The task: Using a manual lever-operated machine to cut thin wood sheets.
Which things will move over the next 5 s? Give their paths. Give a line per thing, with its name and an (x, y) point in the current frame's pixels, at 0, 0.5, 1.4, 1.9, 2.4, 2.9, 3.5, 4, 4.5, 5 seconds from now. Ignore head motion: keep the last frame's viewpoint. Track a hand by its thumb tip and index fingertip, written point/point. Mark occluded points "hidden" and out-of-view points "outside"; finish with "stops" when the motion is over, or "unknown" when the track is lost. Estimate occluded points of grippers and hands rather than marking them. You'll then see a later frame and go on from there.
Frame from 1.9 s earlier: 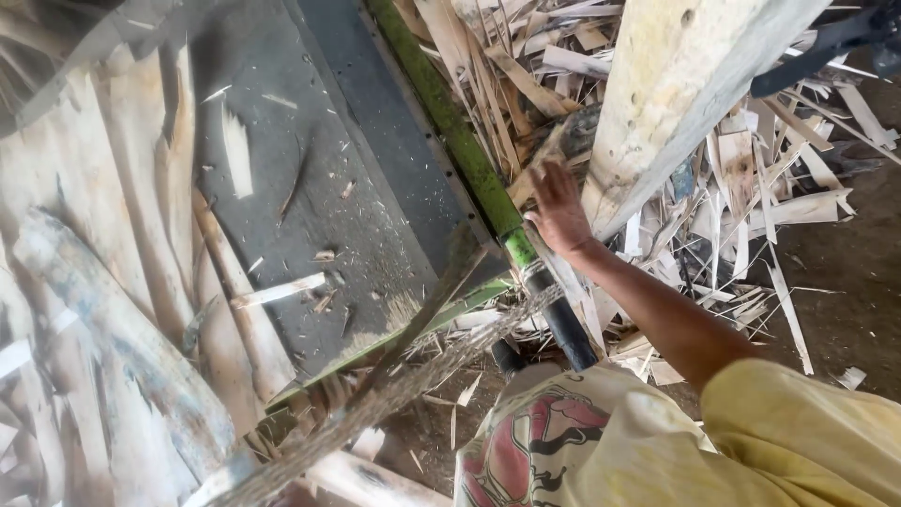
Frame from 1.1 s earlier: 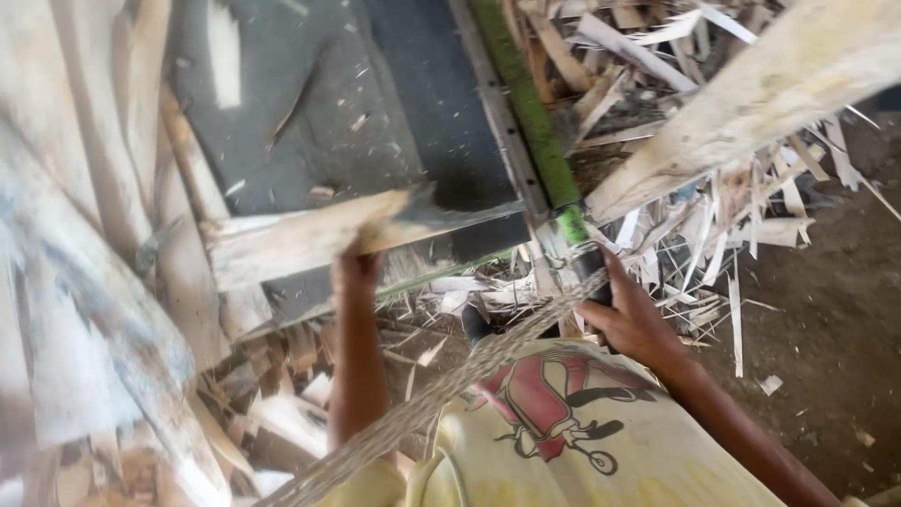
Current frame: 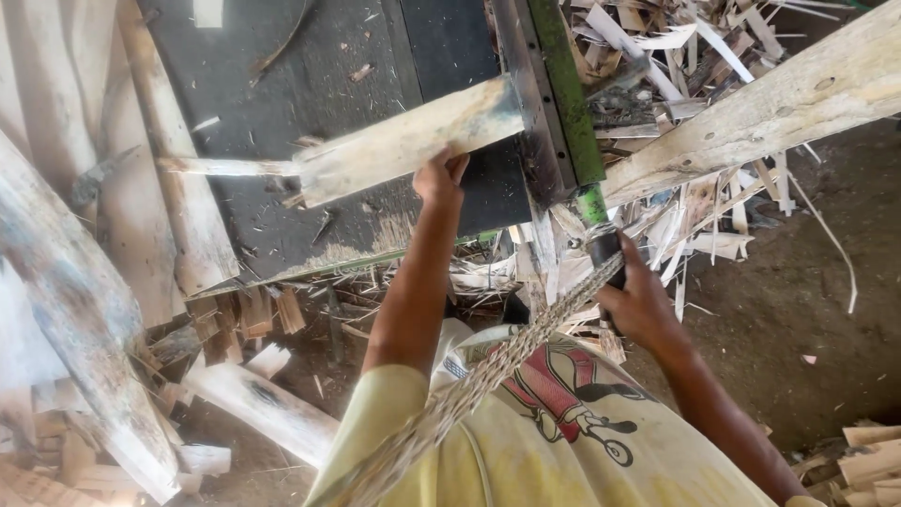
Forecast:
green cutter lever with black handle: (566, 120) (571, 124) (575, 128) (579, 121) (545, 143) (552, 131) (551, 100) (538, 113) (562, 127) (562, 127)
short pale wood sheet with dark end: (408, 141) (420, 148) (481, 112) (491, 103) (468, 109) (434, 146) (429, 114) (411, 161) (430, 211) (296, 211)
left hand: (447, 152)/(447, 154) (459, 157)/(458, 163) (472, 145)/(465, 129) (469, 130)/(458, 103) (461, 137)/(446, 110) (385, 164)/(397, 146) (385, 130)/(391, 121) (394, 212)/(400, 211) (411, 268)/(409, 258) (345, 282)/(334, 273)
right hand: (597, 294)/(613, 230) (607, 290)/(624, 234) (599, 304)/(613, 255) (605, 294)/(621, 245) (582, 291)/(589, 261) (572, 288)/(591, 253) (574, 269)/(595, 241) (545, 334)/(547, 314) (456, 193)/(459, 188) (470, 292)/(456, 269)

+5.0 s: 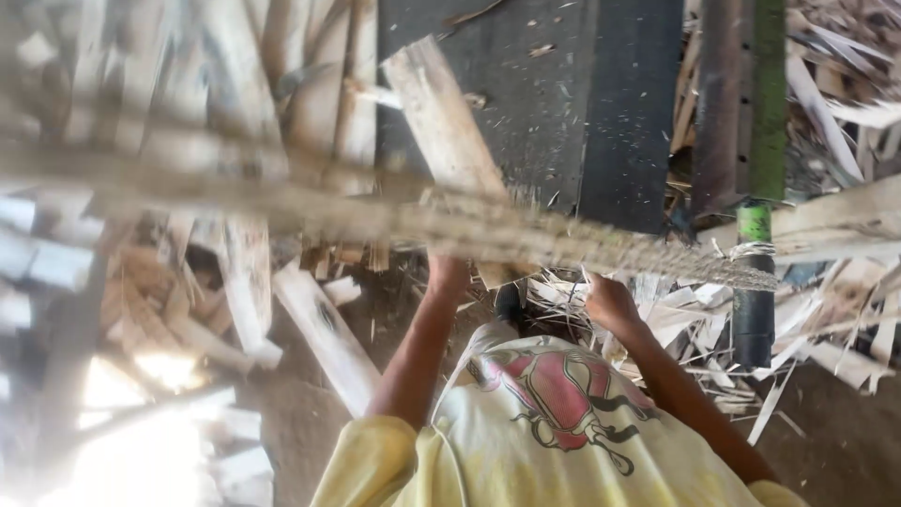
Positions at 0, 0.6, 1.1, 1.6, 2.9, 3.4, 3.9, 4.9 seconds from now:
green cutter lever with black handle: (757, 127) hidden hidden hidden (677, 115) (684, 112) (690, 108) (781, 80)
short pale wood sheet with dark end: (453, 148) (358, 203) (109, 386) hidden hidden hidden hidden hidden
orange wood sheet with bark edge: hidden hidden hidden hidden hidden hidden (711, 91) outside
curled dark bark strip: hidden hidden hidden hidden (738, 148) (703, 218) (688, 195) (830, 242)
left hand: (467, 226)/(459, 215) (428, 275)/(423, 257) (160, 408)/(170, 392) (412, 315)/(431, 291) (758, 390)/(713, 395) unknown
right hand: (565, 283)/(557, 259) (493, 266)/(487, 254) (535, 317)/(534, 309) (515, 326)/(514, 322) (718, 165)/(711, 169) (605, 199)/(636, 183) (693, 126)/(699, 128) unknown

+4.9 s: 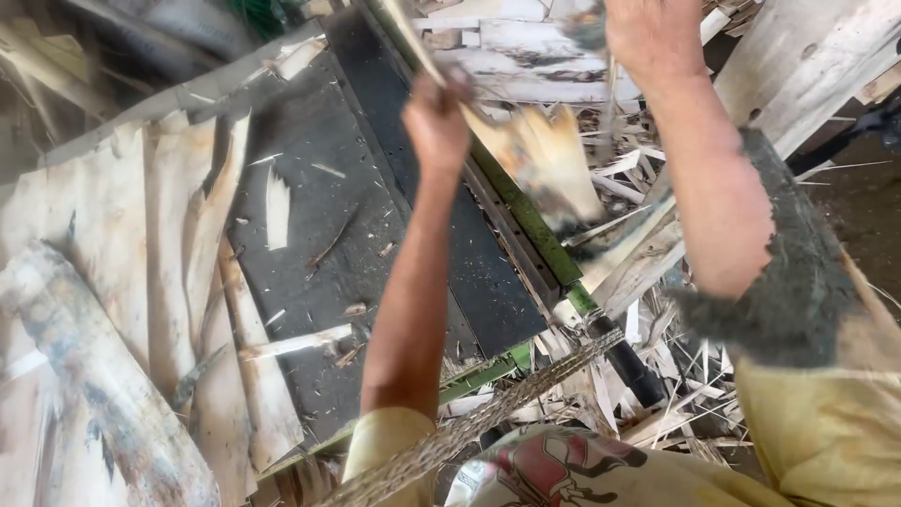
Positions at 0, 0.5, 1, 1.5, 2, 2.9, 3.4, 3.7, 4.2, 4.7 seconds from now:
green cutter lever with black handle: (514, 204) (514, 204) (514, 204) (514, 204) (514, 204) (505, 240) (515, 230) (513, 258) (506, 249) (515, 253)
orange wood sheet with bark edge: (514, 141) (463, 180) (416, 215) (422, 220) (375, 293) (419, 282) (432, 264) (427, 268) (411, 259) (416, 240)
curled dark bark strip: (634, 271) (728, 276) (703, 285) (708, 286) (569, 216) hidden hidden hidden hidden hidden

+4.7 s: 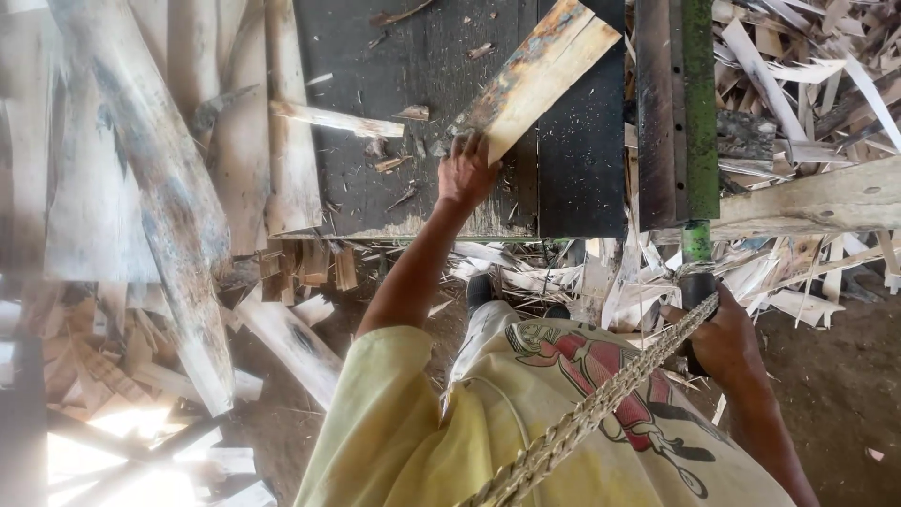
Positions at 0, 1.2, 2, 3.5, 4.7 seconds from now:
green cutter lever with black handle: (695, 148) (730, 143) (730, 143) (730, 143) (661, 147)
orange wood sheet with bark edge: (535, 77) (539, 165) (541, 169) (569, 130) (551, 95)
left hand: (500, 163)/(482, 134) (539, 196)/(546, 189) (531, 211)/(519, 219) (553, 170)/(543, 158) (547, 149)/(537, 120)
right hand: (664, 310)/(686, 293) (581, 269)/(585, 248) (589, 266)/(584, 256) (673, 276)/(652, 261) (653, 312)/(666, 279)

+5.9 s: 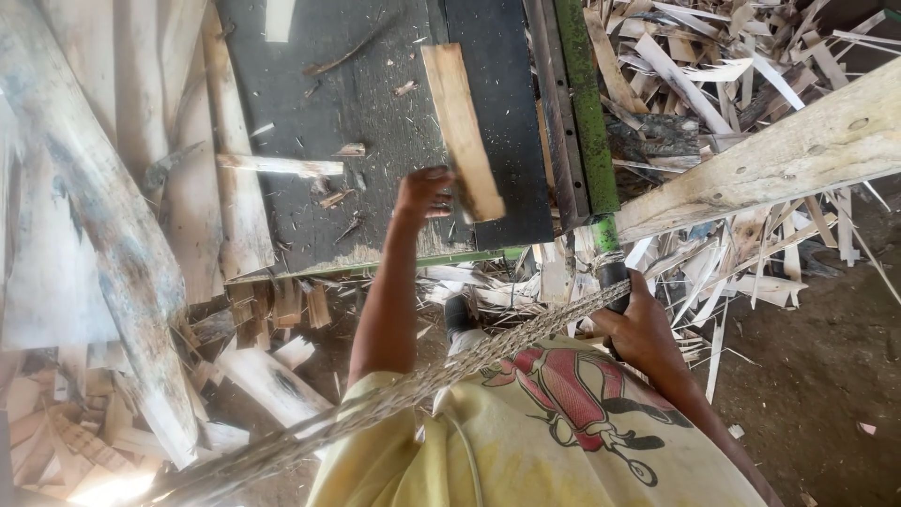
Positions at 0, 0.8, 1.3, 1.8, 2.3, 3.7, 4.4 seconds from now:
green cutter lever with black handle: (583, 141) (587, 138) (580, 153) (562, 169) (587, 155) (570, 69) hidden
orange wood sheet with bark edge: (463, 131) (509, 134) (516, 127) (501, 131) (458, 170) (363, 221) hidden
long blue-stained wood sheet: (92, 204) (92, 204) (92, 204) (92, 204) (92, 204) (92, 204) (68, 249)
left hand: (448, 172)/(448, 164) (502, 169)/(489, 161) (501, 161)/(495, 153) (492, 169)/(488, 156) (427, 166)/(430, 173) (331, 220)/(325, 217) (207, 328)/(204, 331)
right hand: (595, 313)/(616, 280) (595, 316)/(612, 277) (603, 322)/(614, 282) (583, 316)/(596, 287) (606, 321)/(618, 285) (663, 250)/(644, 254) (451, 299)/(456, 299)

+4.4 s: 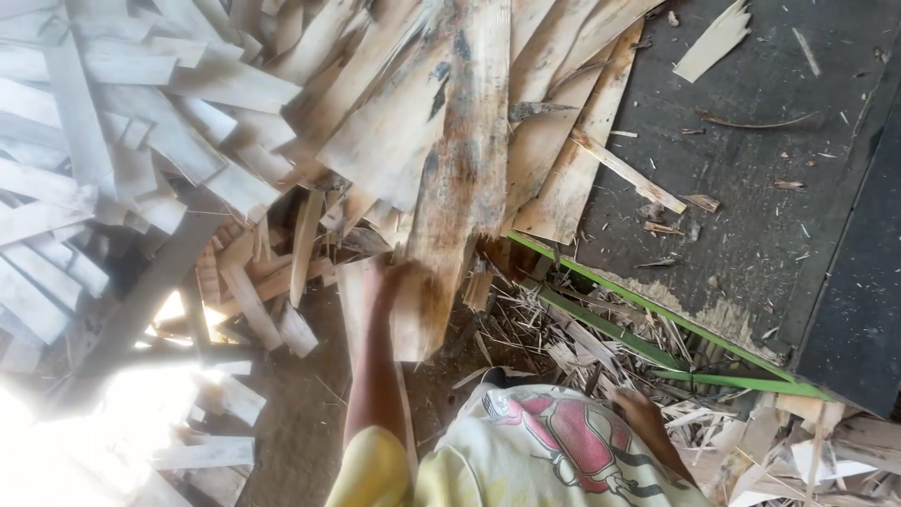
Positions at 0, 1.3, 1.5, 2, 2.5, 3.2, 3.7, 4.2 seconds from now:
long blue-stained wood sheet: (458, 148) (568, 179) (667, 243) (752, 305) (756, 304) (737, 295) (727, 301) (738, 298)
left hand: (411, 262)/(402, 261) (559, 203)/(567, 211) (638, 236)/(631, 225) (732, 318)/(731, 296) (735, 312)/(727, 272) (706, 313)/(700, 275) (695, 324)/(694, 287) (711, 297)/(710, 262)
right hand: (615, 389)/(612, 392) (679, 407)/(690, 388) (723, 470)/(729, 453) outside outside outside outside (897, 498)/(893, 473)

